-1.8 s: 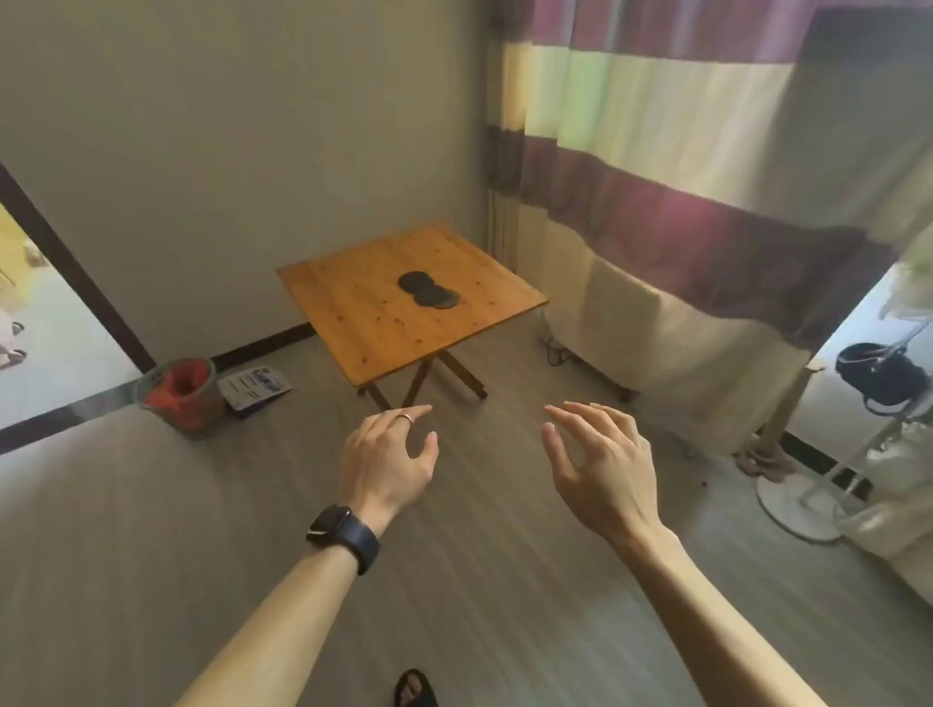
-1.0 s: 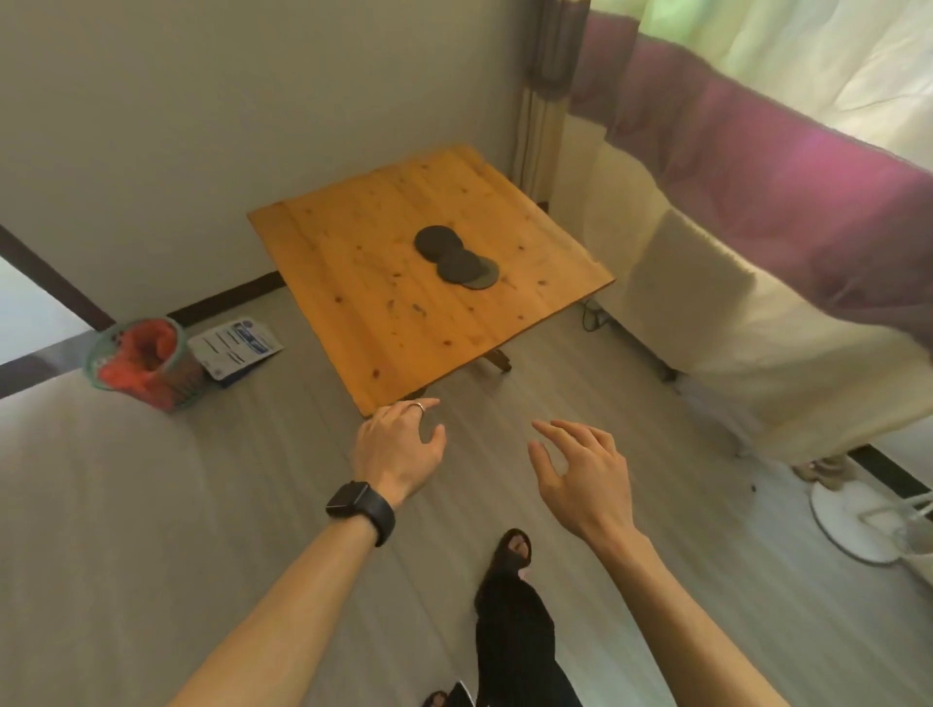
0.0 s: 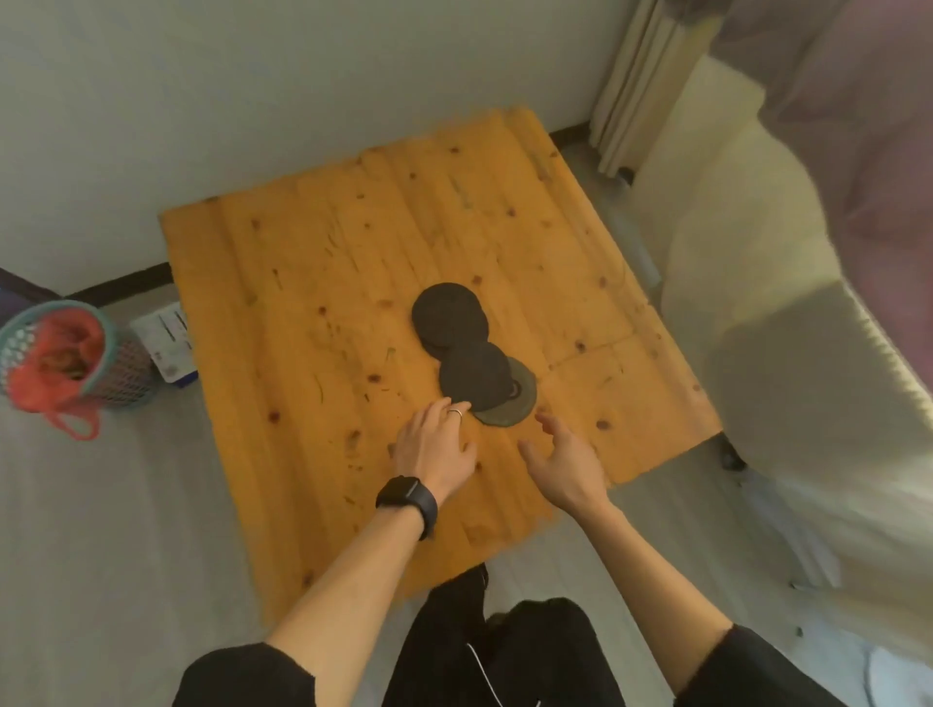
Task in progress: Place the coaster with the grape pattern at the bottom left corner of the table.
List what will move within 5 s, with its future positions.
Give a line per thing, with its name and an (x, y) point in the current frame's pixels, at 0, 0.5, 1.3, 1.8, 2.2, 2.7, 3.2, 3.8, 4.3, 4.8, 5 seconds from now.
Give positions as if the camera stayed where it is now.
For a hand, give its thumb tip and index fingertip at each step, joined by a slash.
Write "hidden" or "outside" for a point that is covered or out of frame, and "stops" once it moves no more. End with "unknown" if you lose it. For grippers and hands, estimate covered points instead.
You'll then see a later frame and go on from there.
green coaster with dotted grape-like teapot pattern: (506, 394) (507, 389) (544, 452) (527, 465) (506, 477) (512, 473) (504, 468) stops
brown coaster with coffee cup pattern: (475, 375) (475, 375) (475, 375) (475, 375) (475, 375) (475, 375) (475, 375) (475, 375) (475, 375) (475, 375) (468, 345)
left hand: (473, 437)/(466, 402) (478, 403)/(481, 382) (529, 425)/(529, 421) (501, 473)/(488, 467) (471, 482)/(467, 485) (477, 478)/(473, 483) (470, 473)/(467, 479) (472, 486)/(472, 466) (473, 496)/(476, 466) (444, 384)/(409, 355) (445, 382)/(409, 356)
right hand: (519, 436)/(537, 414) (514, 389)/(534, 385) (557, 435)/(552, 426) (550, 448)/(552, 438) (531, 462)/(530, 451) (535, 456)/(536, 447) (530, 452)/(531, 441) (531, 454)/(527, 438) (530, 454)/(530, 440) (483, 346)/(505, 329) (474, 351)/(504, 328)

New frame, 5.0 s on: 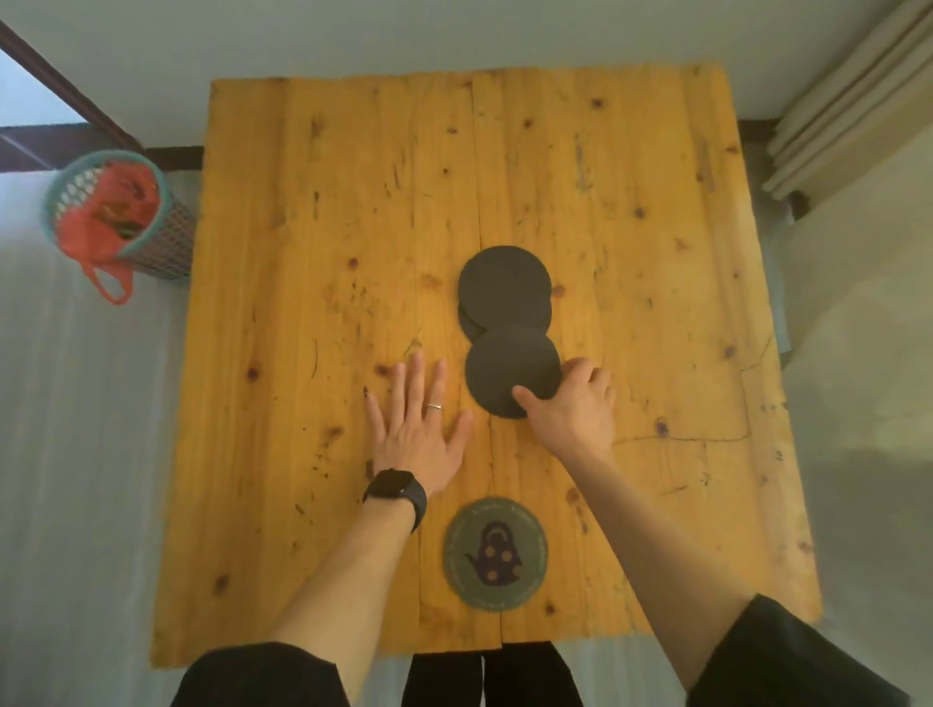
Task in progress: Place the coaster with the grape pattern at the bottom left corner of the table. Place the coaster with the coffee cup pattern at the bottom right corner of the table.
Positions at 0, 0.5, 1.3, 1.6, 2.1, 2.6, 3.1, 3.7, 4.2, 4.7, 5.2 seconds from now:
brown coaster with coffee cup pattern: (513, 372) (582, 435) outside outside (932, 383) (816, 291) (721, 281) (705, 293) stops
left hand: (464, 412)/(432, 362) (502, 379)/(483, 402) outside outside (882, 391)/(856, 389) (796, 325)/(771, 336) (724, 314)/(706, 328) (711, 329)/(698, 337) (715, 328)/(708, 334) (717, 323)/(696, 341) (720, 323)/(684, 338)
right hand: (517, 386)/(568, 369) (600, 457)/(597, 435) outside outside outside (819, 252)/(814, 243) (705, 249)/(705, 245) (692, 259)/(682, 259) (690, 254)/(680, 256) (695, 252)/(679, 251) (704, 256)/(685, 262)

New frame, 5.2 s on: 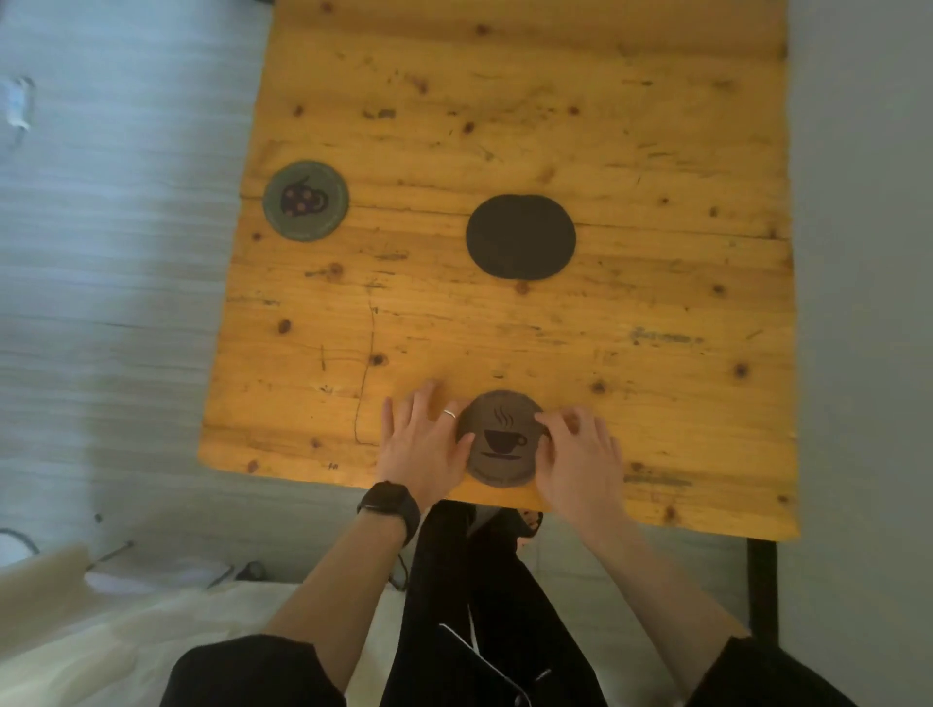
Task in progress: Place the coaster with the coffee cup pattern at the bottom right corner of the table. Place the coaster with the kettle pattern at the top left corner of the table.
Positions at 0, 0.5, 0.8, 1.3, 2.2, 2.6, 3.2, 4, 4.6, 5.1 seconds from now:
light grey coaster with kettle pattern: (532, 236) (532, 236) (535, 239) (557, 306) (758, 485) outside (917, 358) (740, 225) (711, 238) (715, 233)
left hand: (466, 433)/(459, 403) (470, 300)/(446, 256) (470, 300)/(445, 256) (468, 279)/(448, 268) (758, 450)/(734, 431) outside/(924, 452) (902, 366)/(856, 349) (738, 259)/(725, 266) (707, 269)/(702, 278) (712, 264)/(706, 274)
right hand: (542, 442)/(539, 424) (540, 253)/(588, 245) (535, 253)/(583, 241) (566, 316)/(565, 300) (831, 512)/(826, 496) outside outside (747, 191)/(739, 186) (713, 205)/(709, 197) (711, 203)/(710, 193)

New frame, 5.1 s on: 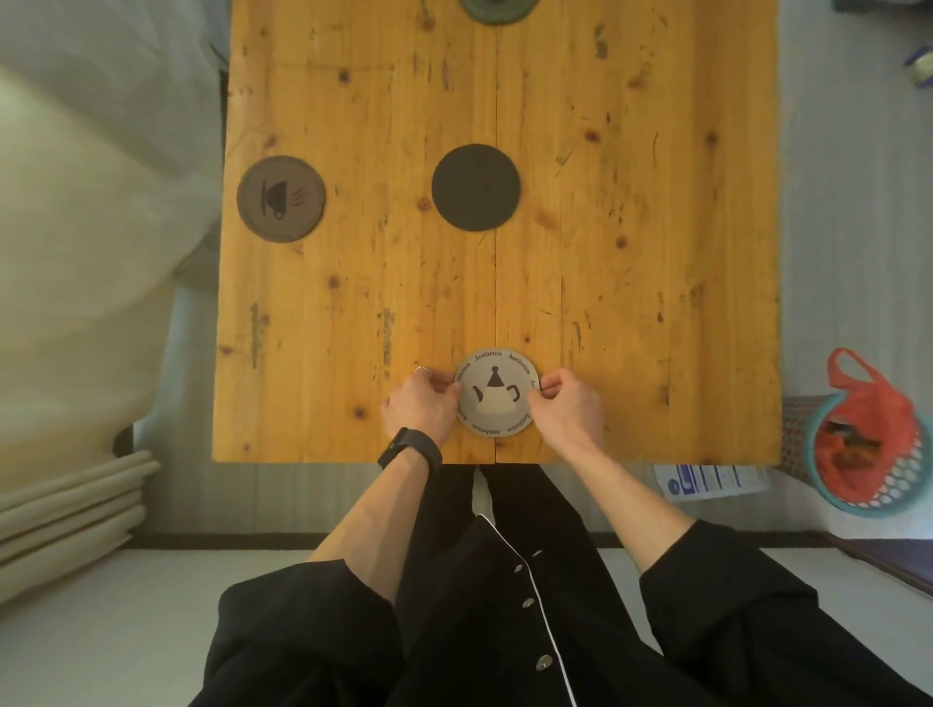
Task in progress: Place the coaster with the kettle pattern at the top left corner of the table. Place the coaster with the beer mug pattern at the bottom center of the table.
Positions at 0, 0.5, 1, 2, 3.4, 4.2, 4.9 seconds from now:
beige coaster with beer mug pattern: (475, 187) (475, 187) (475, 187) (481, 217) (918, 426) outside (751, 169)
left hand: (455, 378)/(450, 379) (456, 383)/(453, 371) (457, 368)/(448, 347) (431, 221)/(422, 225) (903, 406)/(863, 390) (923, 176)/(904, 184) (746, 206)/(736, 220)
right hand: (531, 389)/(538, 385) (532, 391)/(541, 378) (522, 376)/(526, 374) (504, 237)/(500, 212) outside outside (764, 119)/(750, 127)

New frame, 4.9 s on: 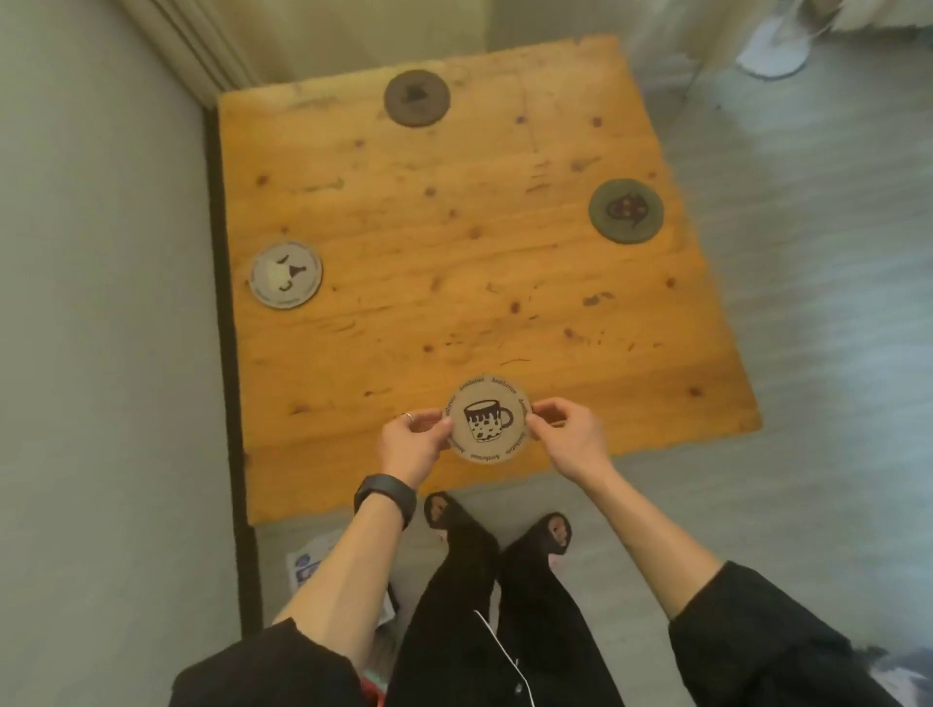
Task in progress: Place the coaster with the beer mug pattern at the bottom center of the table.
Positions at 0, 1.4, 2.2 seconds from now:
left hand: (451, 418)/(442, 417) (447, 406)/(448, 393) (450, 419)/(456, 396)
right hand: (527, 415)/(525, 412) (512, 406)/(511, 383) (519, 416)/(511, 396)

